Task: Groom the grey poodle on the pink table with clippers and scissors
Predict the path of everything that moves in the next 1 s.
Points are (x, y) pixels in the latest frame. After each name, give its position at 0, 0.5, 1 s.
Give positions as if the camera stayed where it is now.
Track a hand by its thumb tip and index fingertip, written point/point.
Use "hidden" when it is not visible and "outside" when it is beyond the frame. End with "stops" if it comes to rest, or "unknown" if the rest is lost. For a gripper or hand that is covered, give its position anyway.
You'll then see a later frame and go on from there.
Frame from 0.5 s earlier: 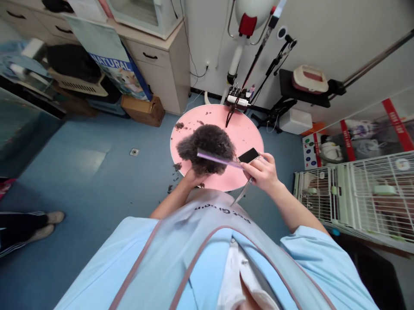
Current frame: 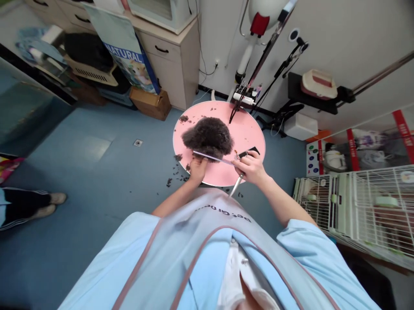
long purple metal comb: (214, 158) (220, 143) (216, 146)
silver grooming scissors: (237, 183) (227, 182) (202, 177)
right hand: (237, 164)/(231, 162) (230, 162)/(225, 157) (221, 168)/(219, 162)

